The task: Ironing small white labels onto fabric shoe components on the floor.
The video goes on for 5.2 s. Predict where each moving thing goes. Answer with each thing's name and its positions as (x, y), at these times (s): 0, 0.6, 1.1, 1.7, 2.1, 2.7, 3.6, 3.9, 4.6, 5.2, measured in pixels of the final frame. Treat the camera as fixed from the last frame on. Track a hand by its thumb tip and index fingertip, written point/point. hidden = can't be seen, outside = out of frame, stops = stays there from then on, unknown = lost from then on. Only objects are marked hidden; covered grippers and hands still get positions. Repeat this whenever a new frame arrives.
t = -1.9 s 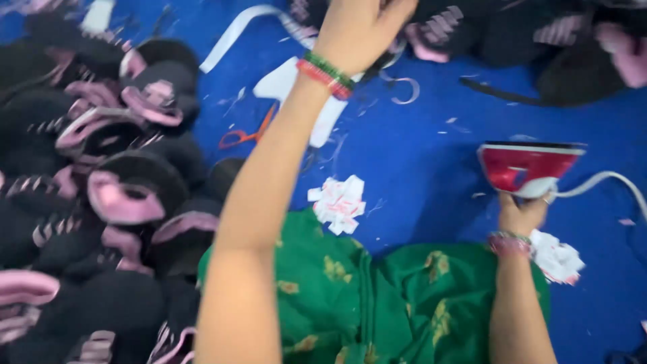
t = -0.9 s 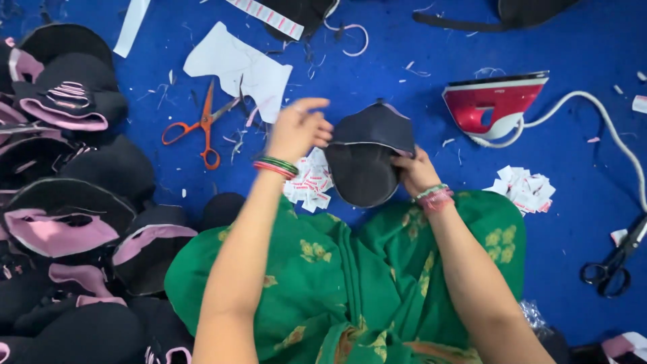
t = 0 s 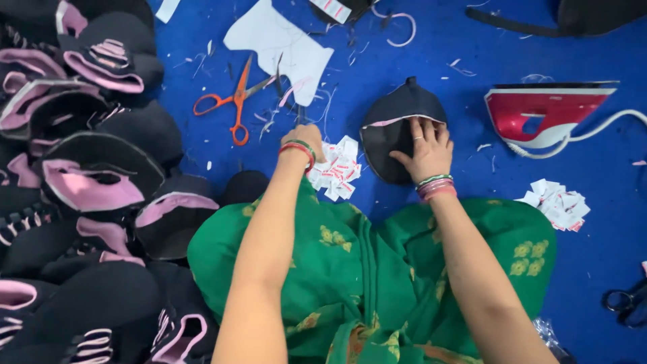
red and white electric iron: (544, 116) (544, 116) (544, 116) (544, 116) (544, 116) (544, 116) (468, 132) (455, 133) (447, 132) (460, 131)
black shoe upper with pink lining: (404, 133) (407, 126) (408, 127) (406, 123) (411, 112) (411, 109) (410, 115) (411, 114) (417, 112) (418, 115)
small white label: hidden (408, 105) (408, 112) (409, 112) (414, 95) (413, 95) (412, 100) hidden hidden (421, 100)
left hand: (324, 160)/(314, 145) (406, 99)/(405, 93) (408, 108)/(408, 104) (397, 130)/(406, 110) (402, 124)/(412, 95) (402, 120)/(406, 97) (399, 119)/(408, 101) (398, 119)/(408, 101) (405, 134)/(398, 90) (394, 144)/(389, 97)
right hand: (393, 154)/(415, 113) (398, 157)/(416, 120) (397, 160)/(417, 117) (401, 157)/(411, 116) (412, 144)/(416, 100) (424, 131)/(438, 102) (437, 129)/(460, 106) (428, 111)/(453, 99) (423, 116)/(443, 100) (436, 109)/(461, 98)

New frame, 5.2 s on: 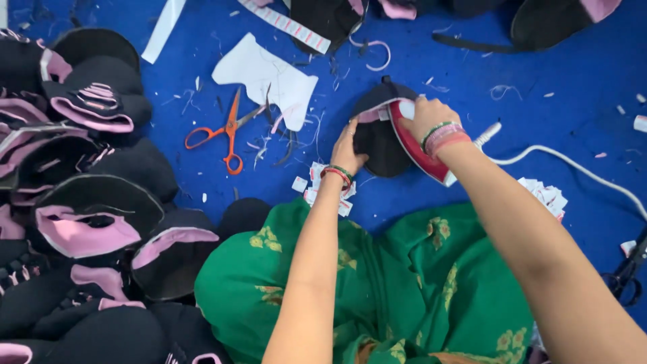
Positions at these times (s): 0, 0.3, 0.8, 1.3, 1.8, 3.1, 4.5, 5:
red and white electric iron: (425, 140) (432, 151) (419, 140) (430, 146) (414, 140) (517, 113) (504, 116) (504, 116)
black shoe upper with pink lining: (384, 128) (386, 131) (385, 130) (385, 130) (384, 129) (402, 110) hidden hidden
black shoe upper with pink lining: (95, 217) (95, 217) (95, 217) (95, 217) (95, 217) (95, 217) (393, 137) (405, 140)
small white label: (383, 114) (383, 114) (383, 114) (383, 114) hidden (402, 95) hidden hidden
left hand: (366, 158)/(355, 115) (367, 161)/(355, 117) (366, 161)/(354, 117) (369, 160)/(356, 118) (366, 160)/(354, 117) (382, 96)/(386, 94) (408, 193)/(420, 145) (303, 152)/(307, 139)
right hand: (399, 121)/(420, 109) (407, 136)/(431, 124) (393, 125)/(415, 113) (403, 132)/(426, 119) (389, 127)/(406, 114) (491, 130)/(517, 116) (410, 154)/(404, 138) (431, 160)/(450, 143)

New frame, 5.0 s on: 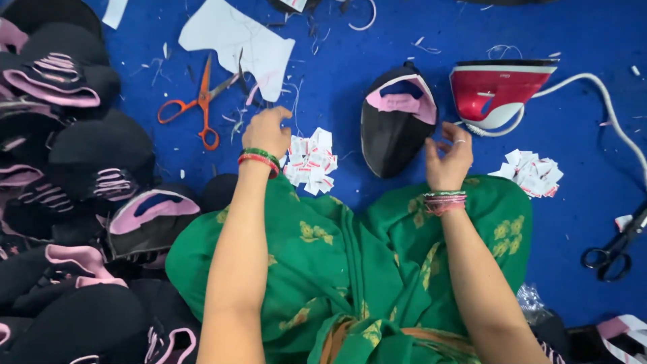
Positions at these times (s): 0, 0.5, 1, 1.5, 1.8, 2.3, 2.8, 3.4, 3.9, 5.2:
red and white electric iron: (497, 93) (497, 93) (497, 93) (497, 93) (497, 93) (497, 93) (497, 93) (504, 76) (441, 122) (437, 138)
black shoe upper with pink lining: (396, 119) (390, 113) (391, 112) (390, 115) (392, 117) (392, 113) (390, 115) (396, 116) (396, 108) (404, 109)
left hand: (285, 130)/(290, 115) (300, 149)/(302, 139) (314, 131)/(314, 127) (384, 98)/(381, 94) (388, 99)/(385, 98) (384, 128)/(392, 104) (383, 128)/(389, 105) (384, 125)/(393, 102) (384, 120)/(390, 99) (388, 133)/(385, 92)
right hand: (422, 143)/(444, 125) (381, 150)/(385, 105) (379, 150)/(401, 102) (380, 154)/(406, 102) (380, 154)/(403, 102) (392, 150)/(401, 102) (390, 151)/(399, 107) (486, 97)/(512, 85) (406, 119)/(422, 95) (412, 121)/(426, 99)

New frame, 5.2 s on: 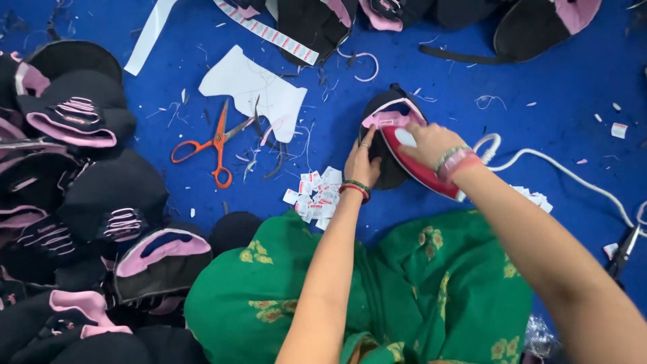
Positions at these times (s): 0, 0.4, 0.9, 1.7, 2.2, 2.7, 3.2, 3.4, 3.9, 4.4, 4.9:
red and white electric iron: (425, 160) (413, 152) (480, 124) (486, 110) stops
small white label: (385, 122) (385, 122) (385, 122) (383, 123) (382, 135) (382, 120) stops
left hand: (378, 160)/(373, 123) (380, 160)/(374, 123) (369, 149)/(368, 128) (382, 123)/(378, 119) (375, 134)/(375, 134) (378, 112)/(381, 114) (379, 113)/(381, 115) (378, 115)/(380, 116) (377, 116)/(380, 113) (371, 143)/(374, 126) (371, 144)/(374, 127)
right hand: (401, 146)/(410, 127) (395, 138)/(407, 120) (473, 130)/(493, 110) (465, 157)/(479, 144) (397, 145)/(387, 122) (391, 147)/(390, 124) (389, 149)/(393, 124) (389, 148)/(391, 123) (388, 152)/(386, 121) (387, 155)/(384, 123) (395, 141)/(393, 123)

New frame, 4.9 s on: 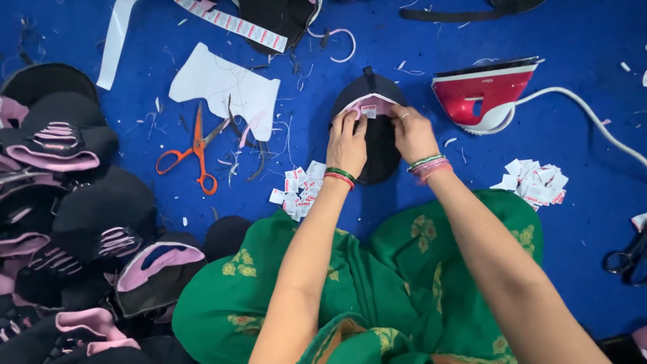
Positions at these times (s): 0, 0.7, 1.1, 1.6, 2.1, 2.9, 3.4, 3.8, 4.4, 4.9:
red and white electric iron: (482, 95) (482, 95) (482, 95) (489, 92) (477, 98) (497, 78) (483, 86) stops
left hand: (361, 134)/(364, 116) (365, 134)/(365, 118) (367, 128)/(367, 104) (354, 130)/(344, 113) (346, 138)/(334, 111) (343, 119)/(341, 101) (262, 359)/(268, 339) unknown
right hand: (389, 128)/(385, 108) (381, 121)/(376, 111) (391, 129)/(379, 118) (482, 114)/(522, 101) (475, 102)/(512, 85) (478, 86)/(510, 75) (458, 158)/(467, 148) (402, 201)/(408, 192) (615, 208)/(610, 199) unknown

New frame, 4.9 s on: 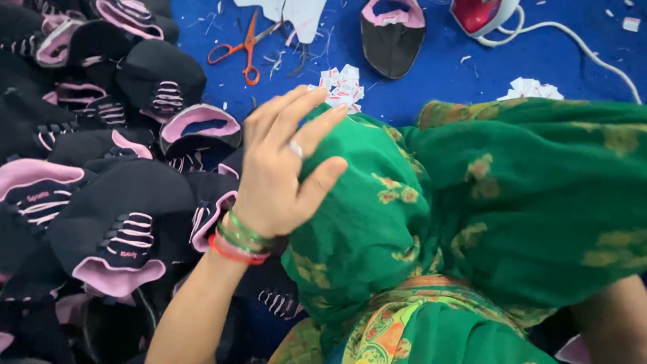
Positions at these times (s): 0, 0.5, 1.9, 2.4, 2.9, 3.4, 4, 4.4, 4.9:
black shoe upper with pink lining: (392, 36) (392, 36) (392, 36) (392, 36) (392, 36) (392, 62) (400, 58) (399, 64) (399, 69)
small white label: (392, 18) (392, 18) (392, 18) (392, 18) (392, 18) (392, 18) (404, 41) (401, 46) (398, 36)
left hand: (340, 154)/(336, 106) (412, 157)/(422, 140) (405, 234)/(405, 228) (403, 198)/(403, 193) (406, 202)/(411, 196) (377, 104)/(373, 84) (383, 90)/(391, 76) (377, 76)/(378, 76) (378, 68)/(379, 68)

